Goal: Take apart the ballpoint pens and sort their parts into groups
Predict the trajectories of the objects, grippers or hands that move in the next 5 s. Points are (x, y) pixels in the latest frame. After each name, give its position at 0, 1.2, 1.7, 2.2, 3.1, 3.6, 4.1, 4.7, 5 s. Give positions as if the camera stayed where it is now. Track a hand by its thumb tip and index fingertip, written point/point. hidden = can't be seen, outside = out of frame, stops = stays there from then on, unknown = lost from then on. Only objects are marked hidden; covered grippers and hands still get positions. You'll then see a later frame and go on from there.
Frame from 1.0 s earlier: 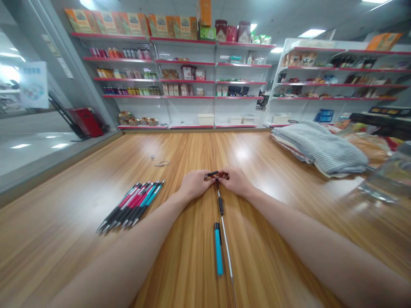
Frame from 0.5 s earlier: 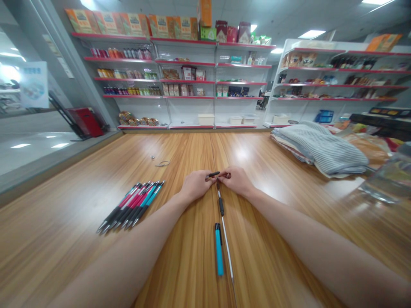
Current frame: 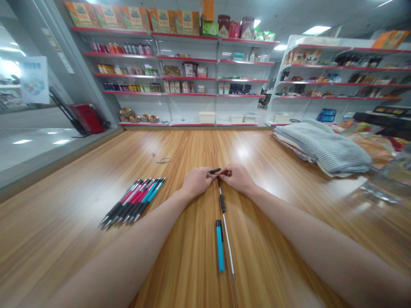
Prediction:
black pen grip: (215, 170) (218, 175) (224, 185) (225, 185) (223, 185) (224, 183) (225, 182) (226, 179) (224, 183)
left hand: (216, 175)/(214, 176) (210, 178)/(215, 178) (219, 189)/(219, 189) (217, 192)/(215, 194) (217, 191)/(216, 191) (217, 190)/(219, 188) stops
right hand: (221, 175)/(220, 175) (225, 175)/(226, 179) (230, 182)/(232, 193) (228, 189)/(227, 185) (228, 188)/(223, 180) (229, 186)/(224, 181) (229, 185)/(225, 179) (233, 182)/(228, 178) (230, 184)/(229, 183)

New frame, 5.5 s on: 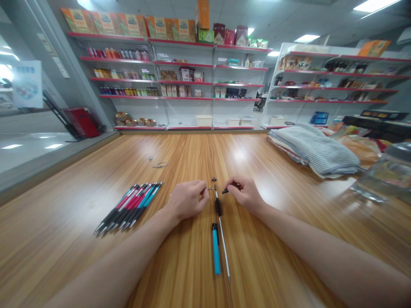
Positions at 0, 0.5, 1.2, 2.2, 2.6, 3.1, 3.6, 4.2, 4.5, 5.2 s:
black pen grip: (226, 190) (229, 206) (223, 203) (221, 207) stops
small metal pen spring: (211, 188) (212, 187) (213, 194) (217, 201) (217, 201) (217, 201) (216, 200) (216, 194) (221, 183) (217, 187)
left hand: (207, 191)/(203, 195) (207, 191)/(207, 194) (210, 199)/(209, 201) (212, 205)/(208, 209) (212, 205)/(209, 209) (212, 204)/(209, 209) (213, 204)/(209, 209) (211, 199)/(212, 202) (206, 189)/(204, 193) (209, 190)/(211, 193)
right hand: (230, 187)/(226, 190) (224, 198)/(225, 201) (231, 198)/(225, 196) (227, 204)/(225, 199) (227, 206)/(225, 200) (226, 206)/(225, 200) (227, 205)/(224, 200) (219, 197)/(220, 197) (225, 184)/(227, 187) (222, 188)/(222, 189)

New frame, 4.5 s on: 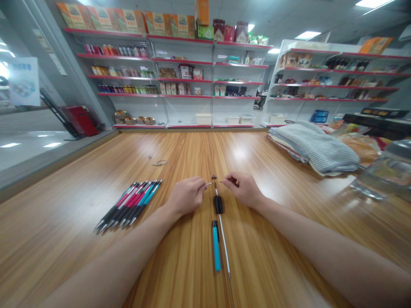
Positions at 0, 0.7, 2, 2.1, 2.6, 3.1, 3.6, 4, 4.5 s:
white ink refill: (209, 183) (211, 186) (212, 185) (213, 185) (213, 184) (212, 184) (212, 184) (214, 190) (214, 189)
left hand: (205, 187)/(204, 192) (209, 189)/(211, 191) (210, 189)/(212, 190) (209, 189)/(212, 190) (209, 188)/(212, 189) (209, 188)/(211, 191) (209, 188)/(211, 191) (212, 193)/(215, 196) (211, 192)/(214, 194)
right hand: (225, 182)/(226, 185) (222, 186)/(222, 188) (223, 187)/(218, 188) (223, 187)/(218, 188) (223, 186)/(217, 185) (223, 186)/(217, 184) (223, 186)/(218, 185) (225, 190)/(221, 194) (224, 190)/(220, 194)

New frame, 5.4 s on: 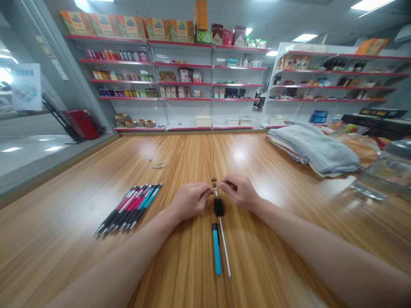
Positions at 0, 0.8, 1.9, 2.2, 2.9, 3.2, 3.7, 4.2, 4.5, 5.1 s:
white ink refill: (214, 189) (214, 190) (240, 255) (233, 251) (230, 249) (228, 249) (226, 248) stops
right hand: (220, 187)/(222, 189) (219, 193)/(221, 194) (244, 254)/(259, 253) (238, 252)/(255, 249) (232, 251)/(256, 251) (230, 252)/(255, 252) (229, 254)/(254, 251) (238, 268)/(255, 253) (238, 270)/(255, 255) (233, 267)/(252, 252)

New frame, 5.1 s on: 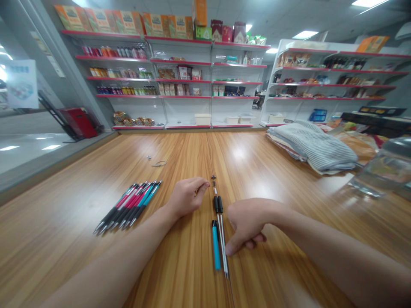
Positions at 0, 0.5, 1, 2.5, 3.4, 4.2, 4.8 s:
white pen barrel with black clicker: hidden hidden hidden (197, 180) (220, 179) (205, 165) (215, 179)
left hand: (208, 187)/(209, 189) (208, 188)/(210, 189) (207, 187)/(209, 189) (192, 168)/(195, 165) (215, 189)/(217, 187) (205, 177)/(208, 180) (211, 183)/(212, 180)
right hand: (233, 262)/(251, 248) (224, 241)/(250, 241) (227, 247)/(249, 244) (222, 182)/(223, 181) (228, 173)/(227, 174) (224, 179)/(221, 172) (224, 178)/(222, 179)

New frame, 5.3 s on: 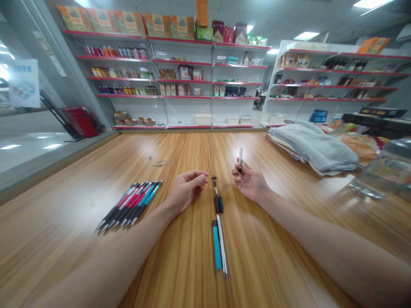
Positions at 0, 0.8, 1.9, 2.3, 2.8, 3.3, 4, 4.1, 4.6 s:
white pen barrel with black clicker: (241, 161) (233, 177) (224, 186) (217, 183) (188, 241) (202, 247) (208, 249) stops
left hand: (206, 178)/(208, 177) (206, 177)/(208, 177) (214, 187)/(217, 180) (220, 181)/(221, 179) (199, 223)/(197, 223) (206, 231)/(205, 225) (211, 228)/(211, 229) stops
right hand: (242, 164)/(238, 161) (229, 173)/(230, 181) (217, 191)/(216, 189) (217, 193)/(220, 199) (226, 179)/(224, 190) stops

